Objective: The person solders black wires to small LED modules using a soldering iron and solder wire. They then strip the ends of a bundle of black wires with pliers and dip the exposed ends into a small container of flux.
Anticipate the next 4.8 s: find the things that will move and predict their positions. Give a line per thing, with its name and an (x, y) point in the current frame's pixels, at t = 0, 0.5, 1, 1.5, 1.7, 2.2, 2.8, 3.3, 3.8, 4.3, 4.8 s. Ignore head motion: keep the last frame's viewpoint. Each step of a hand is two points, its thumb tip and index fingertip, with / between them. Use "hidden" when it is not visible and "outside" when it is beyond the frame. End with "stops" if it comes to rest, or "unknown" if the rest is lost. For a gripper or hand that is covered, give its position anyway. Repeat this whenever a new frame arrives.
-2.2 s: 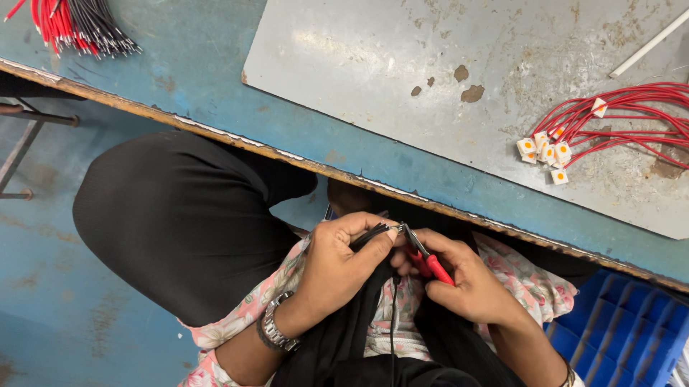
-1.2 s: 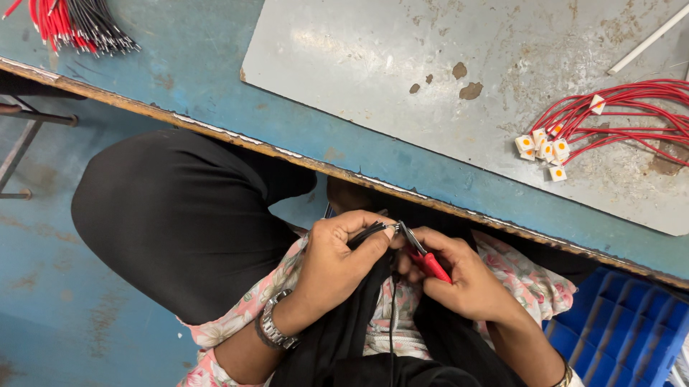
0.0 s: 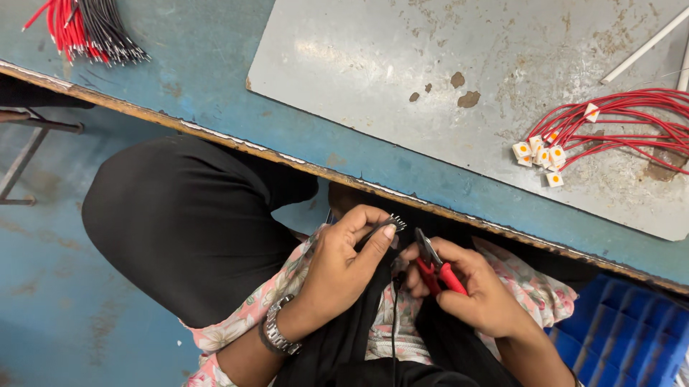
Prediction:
red-handled cutting pliers: (435, 269) (426, 268) (422, 262) (423, 264) (421, 264) (421, 266) (421, 267) (432, 266) stops
small bunch of black wires: (375, 232) (373, 232) (371, 232) (369, 235) (368, 235) (369, 240) (368, 240) (378, 229) (377, 238) (378, 246) (379, 250)
left hand: (391, 229)/(394, 228) (389, 228)/(391, 229) (389, 227)/(392, 224) (388, 231)/(393, 222) (387, 231)/(394, 222) (384, 237)/(393, 225) (384, 238)/(390, 226) (387, 230)/(386, 218) (391, 236)/(388, 227) (395, 241)/(393, 228) (398, 243)/(393, 227)
right hand: (441, 297)/(408, 259) (434, 298)/(399, 259) (429, 290)/(396, 250) (430, 291)/(395, 252) (429, 292)/(394, 251) (435, 299)/(392, 260) (427, 294)/(397, 265) (440, 298)/(402, 262) stops

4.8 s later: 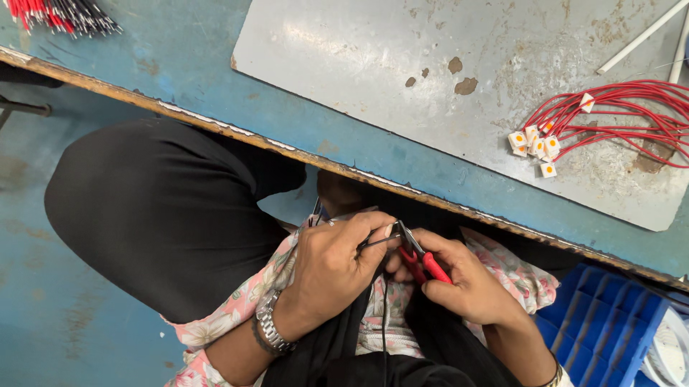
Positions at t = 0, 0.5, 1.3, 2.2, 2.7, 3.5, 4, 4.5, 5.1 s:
red-handled cutting pliers: (419, 259) (417, 260) (416, 260) (421, 254) (535, 259) (340, 31) stops
small bunch of black wires: (370, 241) (372, 243) (371, 243) (364, 220) (349, 216) (367, 199) (464, 230) (458, 224) (432, 229)
left hand: (390, 233)/(386, 217) (390, 233)/(387, 218) (387, 231)/(386, 216) (363, 209)/(376, 206) (326, 209)/(364, 209) (359, 213)/(383, 208) (465, 242)/(462, 247) (454, 237)/(460, 231) (447, 239)/(451, 220)
right hand: (426, 287)/(394, 251) (424, 288)/(391, 252) (420, 284)/(389, 255) (428, 285)/(393, 249) (512, 305)/(464, 233) (457, 213)/(442, 174) (465, 236)/(449, 206) (462, 222)/(446, 201) (453, 219)/(453, 200)

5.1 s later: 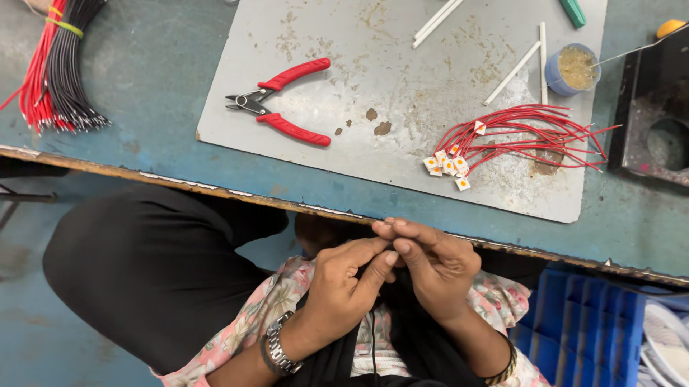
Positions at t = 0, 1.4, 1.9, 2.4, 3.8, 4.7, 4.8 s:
small bunch of black wires: (382, 249) (384, 237) (377, 236) (377, 238) (379, 237) stops
left hand: (393, 255)/(396, 239) (382, 244)/(386, 234) (374, 245)/(375, 237) (373, 247)/(374, 243) (376, 248)/(370, 235) (386, 257)/(387, 267) (385, 259)/(388, 267)
right hand: (401, 238)/(398, 222) (395, 236)/(377, 225) (382, 238)/(366, 225) (384, 241)/(372, 234) (381, 241)/(372, 230) (386, 238)/(388, 209) (385, 241)/(386, 211)

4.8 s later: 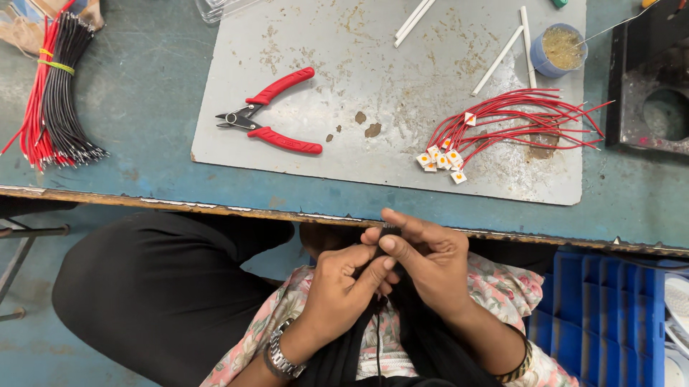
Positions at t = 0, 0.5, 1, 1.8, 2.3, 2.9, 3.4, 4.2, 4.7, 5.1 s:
small bunch of black wires: (385, 238) (383, 253) (375, 250) (394, 263) (397, 255) (377, 275) stops
small blue flux cup: (558, 51) (558, 51) (558, 51) (561, 45) (579, 206) (420, 250) (411, 256) (403, 261) (410, 254) (409, 259)
left hand: (390, 259)/(394, 267) (389, 261)/(391, 272) (376, 260)/(383, 264) (390, 272)/(396, 275) (392, 264)/(396, 271) (366, 276)/(363, 298) (369, 275)/(361, 301) (376, 272)/(355, 299) stops
right hand: (389, 241)/(386, 211) (391, 239)/(386, 224) (498, 179)/(523, 142) (545, 75)/(600, 29) (553, 234)/(660, 149) (421, 272)/(462, 223) (412, 275)/(452, 237) (407, 280)/(442, 247) (413, 272)/(455, 241) (410, 276)/(453, 250)

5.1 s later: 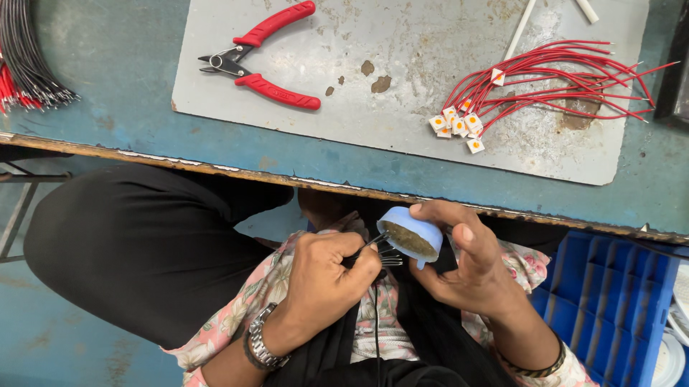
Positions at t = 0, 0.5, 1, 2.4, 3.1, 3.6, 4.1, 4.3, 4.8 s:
small bunch of black wires: (379, 250) (381, 253) (370, 247) (362, 256) (360, 247) (361, 247) (360, 238) (359, 237) (355, 239)
small blue flux cup: (410, 234) (402, 240) (423, 224) (398, 239) (416, 228) (413, 233) (415, 229) (415, 228) (406, 233)
left hand: (373, 247)/(346, 270) (375, 248)/(347, 270) (360, 243)/(348, 269) (369, 251)/(346, 266) (357, 241)/(351, 256) (364, 242)/(350, 255) (365, 238)/(353, 250) (363, 239)/(351, 250) (360, 238)/(347, 249)
right hand: (410, 250)/(460, 229) (404, 256)/(448, 234) (421, 241)/(481, 214) (400, 257)/(444, 236) (414, 247)/(476, 217) (409, 251)/(472, 222) (412, 247)/(477, 218) (412, 248)/(477, 218) (404, 255)/(464, 221)

